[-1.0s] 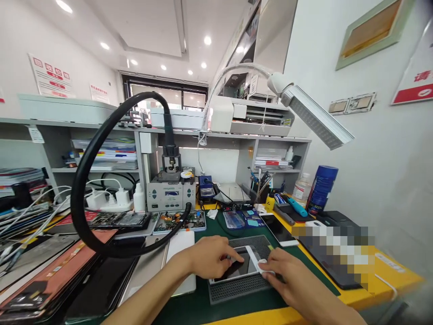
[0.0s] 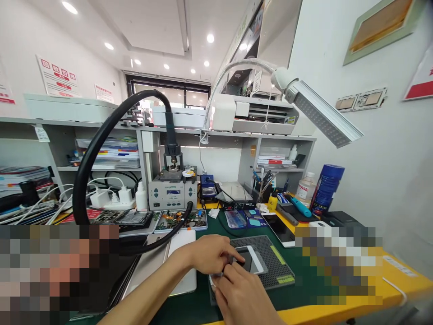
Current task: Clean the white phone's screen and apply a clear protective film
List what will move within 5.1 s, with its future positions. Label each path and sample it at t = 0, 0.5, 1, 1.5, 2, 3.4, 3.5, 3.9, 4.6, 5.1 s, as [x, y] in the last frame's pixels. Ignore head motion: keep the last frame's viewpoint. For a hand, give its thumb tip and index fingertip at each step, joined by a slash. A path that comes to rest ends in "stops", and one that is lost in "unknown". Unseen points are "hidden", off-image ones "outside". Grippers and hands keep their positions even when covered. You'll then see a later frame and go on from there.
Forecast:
white smartphone: [242, 263] [238, 263] [239, 262] [240, 263] [238, 262] [240, 254] [241, 253] [238, 253] [235, 253] [234, 258]
small white cleaning wipe: [216, 278] [260, 271] [265, 267] [249, 244] [266, 269] [251, 244] stops
left hand: [225, 260]/[246, 263] [230, 260]/[249, 263] [241, 286]/[248, 263] [242, 286]/[248, 263] [240, 287]/[249, 263] [232, 277]/[232, 249] [233, 272]/[232, 247] [221, 271]/[225, 251] [221, 272]/[224, 259] [221, 281]/[223, 252]
right hand: [220, 284]/[214, 287] [263, 273]/[255, 277] [263, 260]/[264, 273] [249, 239]/[250, 247] [262, 263]/[262, 270] [251, 246]/[249, 245] [250, 245]/[249, 243] [250, 243]/[252, 243] [249, 241]/[249, 243] [244, 240]/[246, 243]

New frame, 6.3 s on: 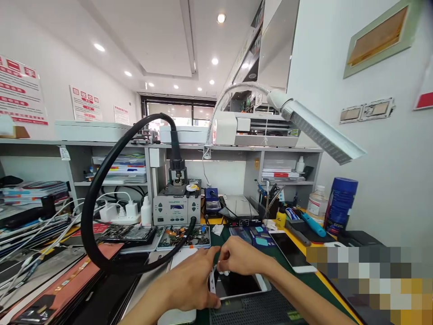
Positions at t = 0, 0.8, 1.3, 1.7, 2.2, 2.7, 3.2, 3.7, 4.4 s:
white smartphone: [238, 283] [225, 285] [224, 284] [223, 285] [221, 288] [222, 284] [214, 274] [218, 271] [219, 272]
small white cleaning wipe: [224, 271] [215, 266] [214, 268] [213, 270] [212, 279] [214, 286] [215, 295] [222, 293] [226, 294]
left hand: [219, 310]/[222, 257] [216, 300]/[217, 257] [217, 298]/[216, 266] [216, 296]/[217, 267] [216, 295]/[217, 269] [212, 299]/[213, 281] [209, 296]/[216, 280] [214, 294]/[220, 276] [211, 293]/[219, 276]
right hand: [221, 270]/[224, 271] [215, 264]/[217, 271] [217, 263]/[220, 270] [215, 266]/[219, 274] [214, 273]/[217, 285] [216, 278]/[218, 292] [221, 293]/[221, 299] [229, 289]/[227, 295] [233, 294]/[233, 296]

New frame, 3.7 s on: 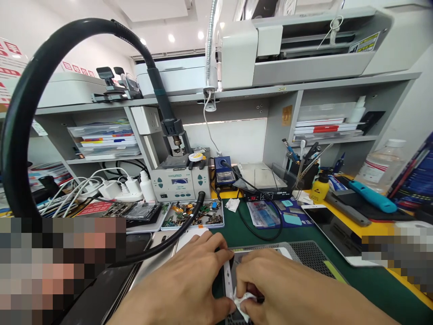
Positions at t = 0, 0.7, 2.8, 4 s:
white smartphone: [235, 269] [237, 271] [263, 277] [263, 277]
small white cleaning wipe: [243, 304] [249, 309] [312, 302] [311, 301]
left hand: [231, 305]/[238, 275] [225, 303]/[237, 276] [232, 306]/[241, 270] [245, 306]/[234, 276]
right hand: [253, 300]/[251, 309] [260, 310]/[260, 316] [323, 298]/[313, 306] [320, 302]/[315, 315]

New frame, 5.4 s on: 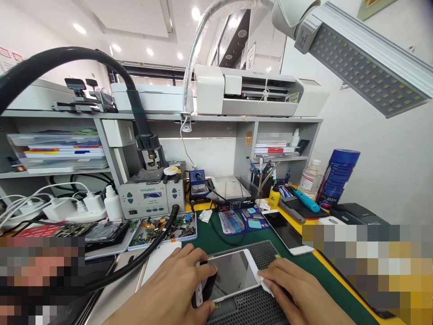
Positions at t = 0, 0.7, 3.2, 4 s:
small white cleaning wipe: [265, 283] [249, 249] [199, 262] [229, 254]
left hand: [215, 305]/[219, 278] [216, 305]/[219, 280] [198, 315]/[203, 280] [205, 311]/[204, 287]
right hand: [268, 280]/[258, 285] [249, 244]/[251, 258] [204, 260]/[202, 272] [229, 253]/[225, 257]

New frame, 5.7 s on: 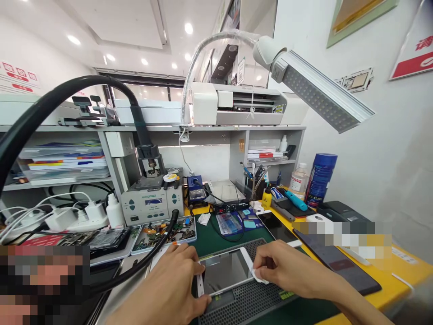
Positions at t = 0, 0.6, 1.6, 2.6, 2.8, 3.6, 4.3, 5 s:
white smartphone: [225, 273] [225, 271] [216, 268] [222, 270] [222, 272] [226, 272] [228, 272] [221, 235]
small white cleaning wipe: [260, 274] [259, 275] [207, 293] [222, 290] [235, 288] hidden hidden hidden
left hand: [210, 298]/[206, 282] [210, 299]/[207, 282] [188, 304]/[204, 281] [208, 301]/[207, 284] [209, 299]/[209, 278] [202, 304]/[210, 274] [200, 296]/[209, 269] [202, 235]/[197, 222]
right hand: [258, 271]/[261, 279] [259, 270]/[263, 284] [213, 297]/[216, 304] [225, 292]/[226, 296] [238, 289]/[237, 297] [249, 247]/[240, 244] [229, 262]/[229, 259] [223, 225]/[227, 231]

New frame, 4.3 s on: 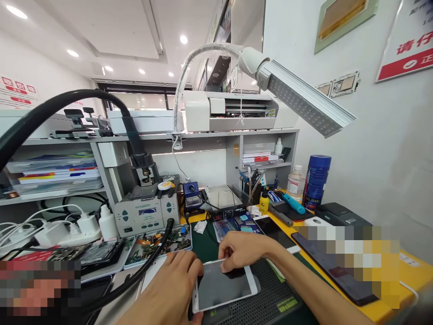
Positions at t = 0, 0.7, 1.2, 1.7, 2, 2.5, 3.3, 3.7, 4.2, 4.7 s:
white smartphone: [223, 284] [215, 245] [209, 251] [206, 256] [207, 258] [204, 256] [202, 259] [201, 260] [196, 257] [196, 260]
small white cleaning wipe: hidden hidden [285, 262] [285, 262] [285, 262] [285, 262] [285, 262] [285, 262] [281, 273] [226, 239]
left hand: [193, 312]/[203, 282] [195, 246]/[191, 232] [197, 236]/[193, 249] [194, 235]/[194, 248] [196, 235]/[194, 250] [203, 241]/[208, 238] [200, 241]/[212, 241] [199, 241]/[209, 235] [197, 242]/[203, 233] [196, 242]/[207, 239]
right hand: [224, 273]/[225, 270] [217, 234]/[222, 240] [211, 239]/[221, 243] [209, 243]/[220, 246] [209, 249]/[218, 249] [207, 249]/[218, 247] [206, 250]/[215, 250] [207, 245]/[211, 253] [278, 261]/[274, 255] [227, 230]/[225, 232]

